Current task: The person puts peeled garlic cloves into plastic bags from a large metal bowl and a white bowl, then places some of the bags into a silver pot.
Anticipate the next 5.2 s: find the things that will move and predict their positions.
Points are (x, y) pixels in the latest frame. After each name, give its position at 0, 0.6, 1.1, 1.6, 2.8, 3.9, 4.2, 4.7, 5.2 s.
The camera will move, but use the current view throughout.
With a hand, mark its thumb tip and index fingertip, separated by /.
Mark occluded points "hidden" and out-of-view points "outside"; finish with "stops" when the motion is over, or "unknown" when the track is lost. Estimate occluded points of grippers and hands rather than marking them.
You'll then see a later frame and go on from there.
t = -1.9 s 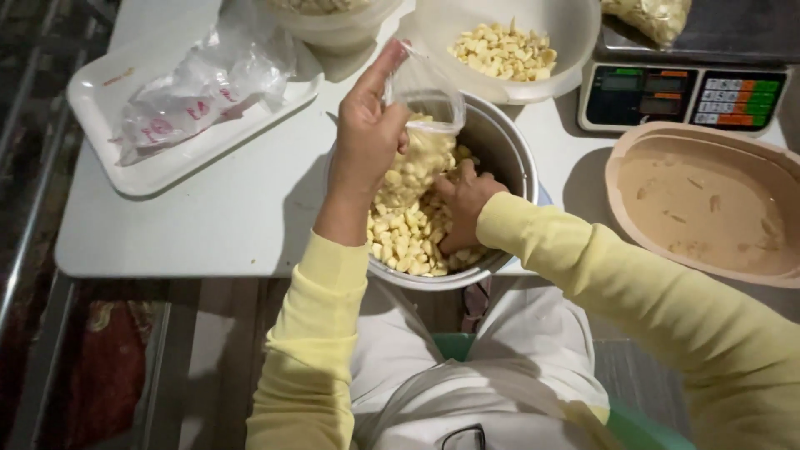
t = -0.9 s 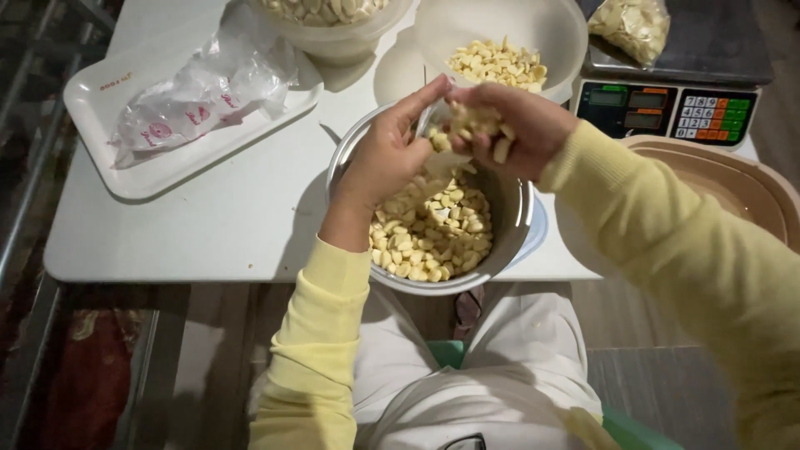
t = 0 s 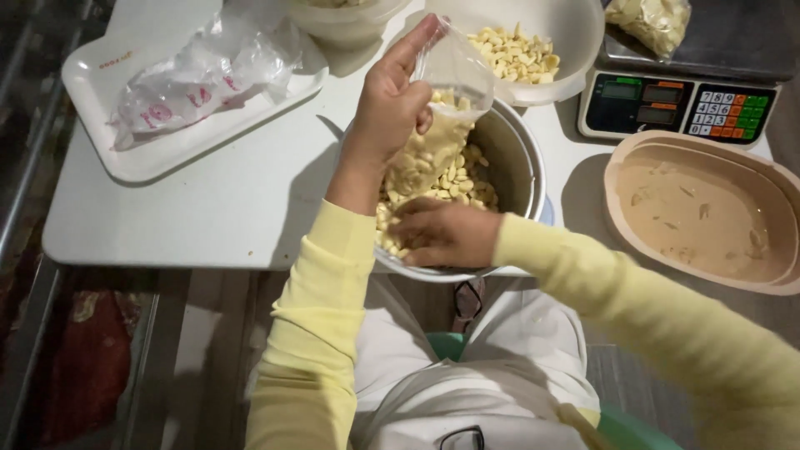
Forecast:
clear plastic bag filled with garlic: (438, 125) (447, 128) (448, 126) (454, 120) (448, 133) (453, 124) (454, 128) (455, 126) (453, 134)
left hand: (426, 94)/(432, 18) (423, 107)/(442, 32) (427, 107)/(439, 34) (436, 109)/(451, 36) (439, 108)/(444, 33) (438, 111)/(444, 37) (438, 112)/(447, 40) (440, 113)/(450, 41) (445, 119)/(467, 47)
right hand: (409, 263)/(391, 234) (411, 261)/(374, 221) (415, 258)/(379, 221) (449, 206)/(428, 176) (491, 96)/(483, 79) (439, 248)/(431, 197) (429, 259)/(420, 216) (433, 264)/(416, 237) (477, 133)/(463, 137)

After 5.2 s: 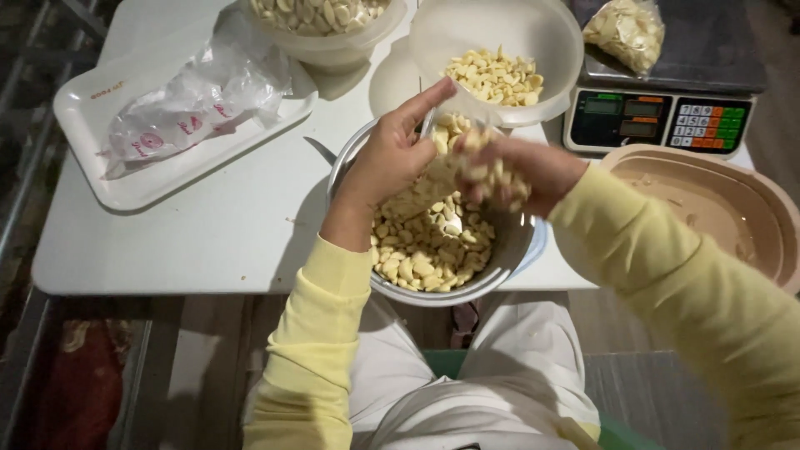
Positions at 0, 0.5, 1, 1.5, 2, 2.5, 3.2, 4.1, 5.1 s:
clear plastic bag filled with garlic: (438, 162) (438, 162) (434, 166) (432, 196) (436, 187) (442, 189) (455, 197) (450, 192) (434, 207)
left hand: (429, 148)/(448, 80) (427, 144)/(440, 76) (418, 135)/(426, 62) (380, 158)/(397, 113) (401, 129)/(389, 127) (388, 145)/(380, 154) (441, 114)/(437, 151) (429, 131)/(426, 132) (436, 143)/(424, 148)
right hand: (461, 162)/(448, 164) (457, 108)/(440, 113) (484, 156)/(461, 121) (487, 153)/(487, 154) (485, 132)/(480, 122) (474, 180)/(471, 119) (499, 108)/(479, 123) (489, 144)/(490, 134) (430, 166)/(431, 164)

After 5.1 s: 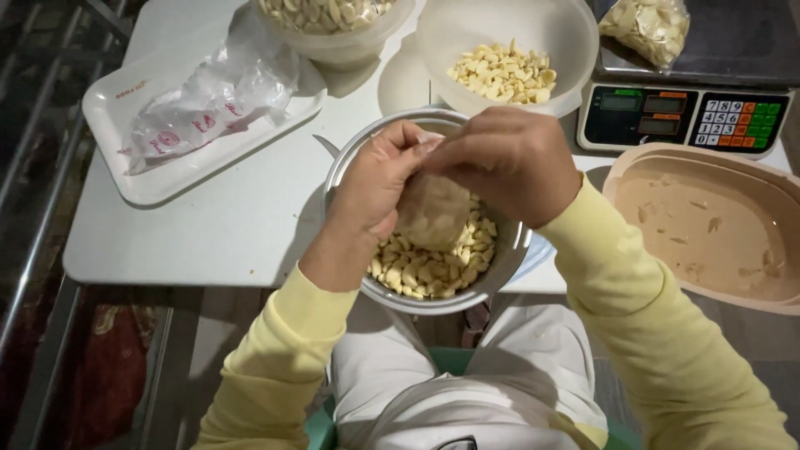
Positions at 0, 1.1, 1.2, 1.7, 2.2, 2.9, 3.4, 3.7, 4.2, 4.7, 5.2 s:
left hand: (439, 143)/(426, 148) (449, 151)/(446, 155) (442, 147)/(440, 150) (431, 148)/(426, 149) (426, 158)/(429, 156) (421, 152)/(420, 149) (416, 171)/(420, 173) (422, 163)/(425, 173) (435, 161)/(432, 167) (418, 156)/(421, 160) (443, 174)/(437, 182)
right hand: (429, 168)/(429, 166) (438, 193)/(433, 202) (442, 172)/(443, 181) (441, 149)/(443, 146) (424, 139)/(433, 106) (423, 169)/(435, 104) (436, 171)/(430, 129) (440, 169)/(442, 155) (441, 171)/(450, 167) (479, 182)/(474, 173) (447, 169)/(451, 159)

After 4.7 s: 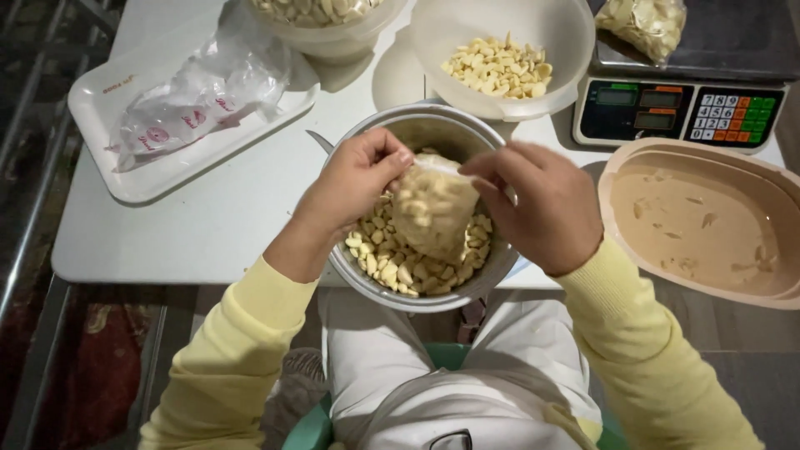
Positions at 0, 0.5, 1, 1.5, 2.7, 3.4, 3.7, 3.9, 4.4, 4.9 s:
clear plastic bag filled with garlic: (434, 206) (439, 217) (436, 217) (440, 225) (443, 200) (382, 156) (293, 171) (225, 191) (237, 221) (237, 221)
left hand: (411, 152)/(414, 156) (437, 170)/(430, 179) (420, 167)/(422, 166) (423, 174)/(429, 171) (442, 257)/(433, 136) (404, 170)/(358, 88) (313, 190)/(295, 133) (236, 195)/(226, 168) (240, 178)/(230, 147) (256, 41)/(252, 31)
right hand: (473, 178)/(468, 169) (440, 165)/(445, 155) (429, 177)/(427, 130) (440, 181)/(444, 125) (478, 186)/(480, 157) (396, 207)/(424, 79) (333, 187)/(339, 97) (365, 203)/(339, 109) (456, 217)/(449, 184) (447, 217)/(444, 194)

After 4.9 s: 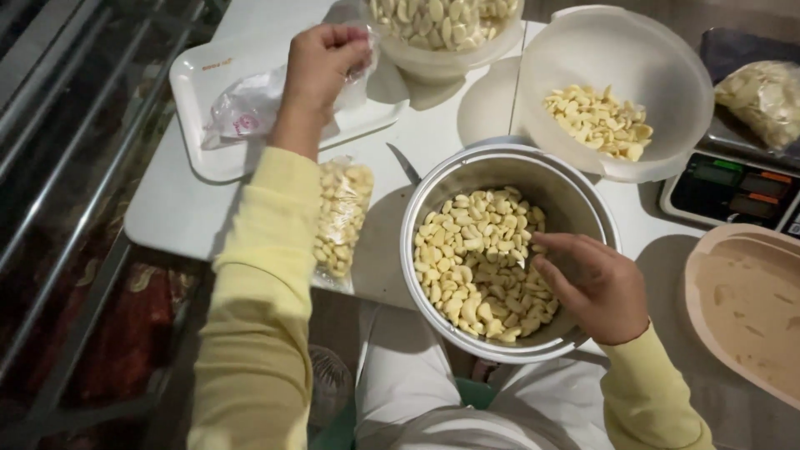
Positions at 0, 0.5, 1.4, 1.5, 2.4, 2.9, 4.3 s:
single clear plastic bag: hidden hidden (500, 178) (494, 185) (536, 258) (535, 231) (506, 231)
bunch of spare clear plastic bags: (356, 63) (385, 79) (449, 159) (422, 185) (424, 178) stops
left hand: (369, 52)/(367, 42) (483, 163)/(499, 106) (513, 234)/(511, 226) (533, 257)/(530, 244) (450, 229)/(446, 220) (393, 232)/(407, 202) (431, 247)/(425, 239)
right hand: (535, 266)/(535, 241) (508, 213)/(537, 132) (536, 218)/(554, 203) (516, 226)/(530, 215) (640, 225)/(641, 220) (645, 218)/(656, 208) (629, 240)/(639, 237)

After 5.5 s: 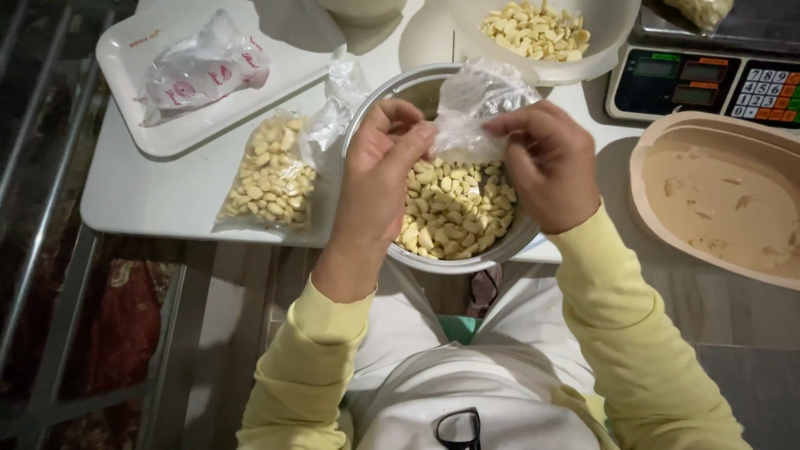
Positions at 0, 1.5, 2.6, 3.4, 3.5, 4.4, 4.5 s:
single clear plastic bag: (475, 110) (462, 65) (535, 79) (494, 140) (491, 131) stops
left hand: (433, 129)/(415, 121) (416, 114)/(407, 72) (465, 161)/(494, 110) (479, 166)/(497, 99) (478, 150)/(488, 82) (467, 149)/(478, 88) (466, 148)/(477, 87)
right hand: (517, 144)/(489, 124) (428, 256)/(397, 184) (500, 151)/(486, 153) (525, 144)/(505, 138) (512, 182)/(499, 172) (435, 263)/(421, 215) (440, 259)/(420, 216)

